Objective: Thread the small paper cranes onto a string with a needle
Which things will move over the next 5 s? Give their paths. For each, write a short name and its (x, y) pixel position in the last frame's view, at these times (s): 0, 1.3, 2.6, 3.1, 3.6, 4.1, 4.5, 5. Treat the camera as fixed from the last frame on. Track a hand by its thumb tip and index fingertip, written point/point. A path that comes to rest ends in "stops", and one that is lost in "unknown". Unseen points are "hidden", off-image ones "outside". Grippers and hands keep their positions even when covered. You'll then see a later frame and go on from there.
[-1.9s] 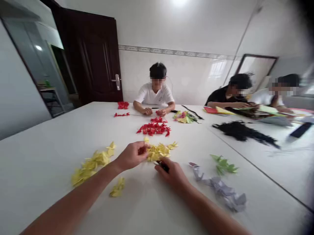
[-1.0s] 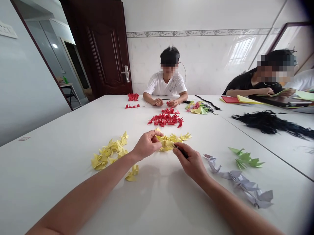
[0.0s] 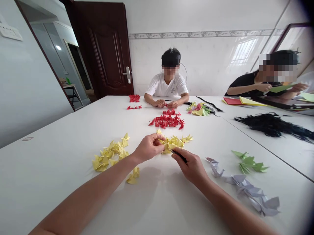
black-handled pointed metal tool: (179, 156) (179, 156) (176, 161) (177, 162) (174, 162) stops
yellow paper crane: (167, 148) (161, 156) (164, 159) (165, 160) (163, 154) (165, 156) stops
left hand: (166, 146)/(166, 141) (161, 160)/(169, 154) (167, 162)/(169, 155) (168, 163)/(168, 156) (165, 159)/(164, 148) (166, 161)/(165, 148) stops
right hand: (175, 155)/(172, 151) (173, 154)/(170, 153) (166, 160)/(166, 162) (168, 161)/(168, 159) (167, 162)/(164, 159) stops

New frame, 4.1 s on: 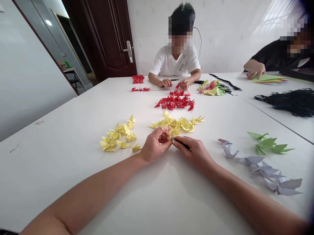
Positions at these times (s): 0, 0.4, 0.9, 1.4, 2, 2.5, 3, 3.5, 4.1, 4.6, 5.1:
black-handled pointed metal tool: (181, 144) (181, 144) (180, 145) (181, 146) (182, 143) (180, 144) (180, 145) (178, 146) (175, 149) stops
yellow paper crane: (171, 138) (170, 137) (170, 139) (170, 140) (167, 134) (150, 126) (148, 124) stops
yellow paper crane: (136, 148) (136, 148) (136, 148) (136, 148) (136, 148) (134, 143) (132, 139) (161, 142) (167, 147) stops
left hand: (172, 142)/(171, 130) (172, 142)/(172, 130) (172, 142)/(172, 130) (173, 143)/(173, 131) (167, 137)/(169, 127) (150, 123)/(151, 115) (126, 137)/(133, 136) (160, 141)/(167, 135) (164, 145)/(174, 137) (164, 145)/(174, 139) (165, 145)/(175, 140)
right hand: (175, 143)/(170, 141) (174, 143)/(170, 142) (175, 143)/(170, 143) (176, 143)/(169, 141) (176, 143)/(172, 140) (175, 144)/(171, 139) (175, 144)/(171, 140) (174, 146)/(169, 143) (175, 148)/(173, 152) stops

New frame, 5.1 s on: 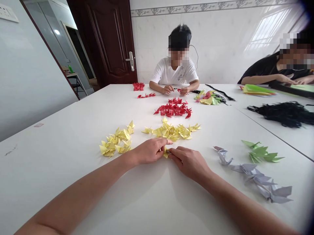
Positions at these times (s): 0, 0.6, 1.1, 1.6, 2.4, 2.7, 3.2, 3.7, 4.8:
yellow paper crane: (166, 153) (162, 147) (154, 133) stops
yellow paper crane: hidden (126, 135) hidden hidden (134, 126) (137, 126) (139, 125) (157, 137) (173, 145)
small yellow paper crane: (131, 125) (131, 125) (131, 125) (134, 124) (138, 124) (139, 123) (135, 123) (132, 123) (132, 123)
left hand: (164, 151)/(173, 146) (160, 144)/(166, 143) (152, 132)/(154, 128) unknown
right hand: (173, 154)/(171, 157) (172, 153)/(171, 155) (170, 158)/(168, 153) (171, 158)/(169, 156) (171, 159)/(168, 155) (171, 158)/(169, 155) (175, 158)/(169, 156) (173, 151)/(167, 148) (171, 152)/(166, 146)

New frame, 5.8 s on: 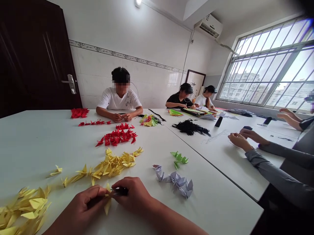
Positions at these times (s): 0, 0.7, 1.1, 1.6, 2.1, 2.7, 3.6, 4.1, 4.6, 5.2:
black-handled pointed metal tool: (120, 191) (121, 183) (122, 183) (120, 185) (121, 187) (123, 184) (120, 191) stops
yellow paper crane: (108, 198) (108, 180) (110, 182) (110, 183) (110, 186) (109, 184) (108, 188) (108, 186) (106, 190) (107, 190)
left hand: (111, 194)/(112, 200) (106, 179)/(108, 174) (109, 182)/(110, 178) (110, 185)/(111, 181) (109, 185)/(111, 182) (108, 186)/(110, 181) (74, 178)/(77, 175) (105, 191)/(107, 176) (101, 195)/(108, 175) (102, 195)/(108, 175)
right hand: (113, 196)/(110, 188) (114, 185)/(112, 184) (115, 184)/(112, 189) (115, 186)/(112, 192) (116, 186)/(111, 191) (115, 187)/(114, 185) (112, 194)/(110, 193) (113, 193)/(110, 197) (112, 193)/(113, 203) (113, 192)/(113, 202)

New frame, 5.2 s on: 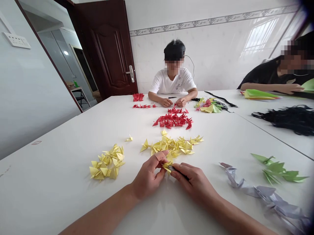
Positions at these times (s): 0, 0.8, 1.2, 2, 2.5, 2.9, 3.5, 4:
yellow paper crane: (145, 146) (145, 146) (145, 146) (146, 146) (164, 160) (169, 164) stops
left hand: (163, 168)/(168, 152) (164, 169)/(168, 153) (162, 163)/(162, 148) (144, 147)/(145, 147) (161, 161)/(162, 155) (166, 167)/(169, 162) stops
right hand: (173, 170)/(172, 178) (173, 170)/(170, 176) (174, 170)/(170, 169) (172, 175)/(168, 171) (174, 172)/(170, 171) (175, 171)/(173, 176) (175, 170)/(173, 176) (176, 171)/(176, 179)

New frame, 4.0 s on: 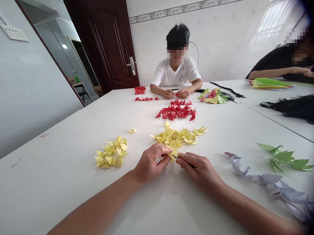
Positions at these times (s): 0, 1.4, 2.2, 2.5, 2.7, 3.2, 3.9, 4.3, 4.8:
yellow paper crane: (156, 137) (155, 136) (166, 148) (171, 156) stops
left hand: (168, 157)/(173, 153) (151, 138)/(153, 133) (164, 148)/(163, 141) (170, 154)/(168, 146) stops
right hand: (179, 159)/(178, 167) (176, 162)/(172, 160) (179, 160)/(176, 164) (178, 160)/(176, 165) (178, 160)/(176, 165) (178, 159)/(176, 166) (178, 160)/(174, 164) (177, 160)/(173, 162) (178, 161)/(171, 161)

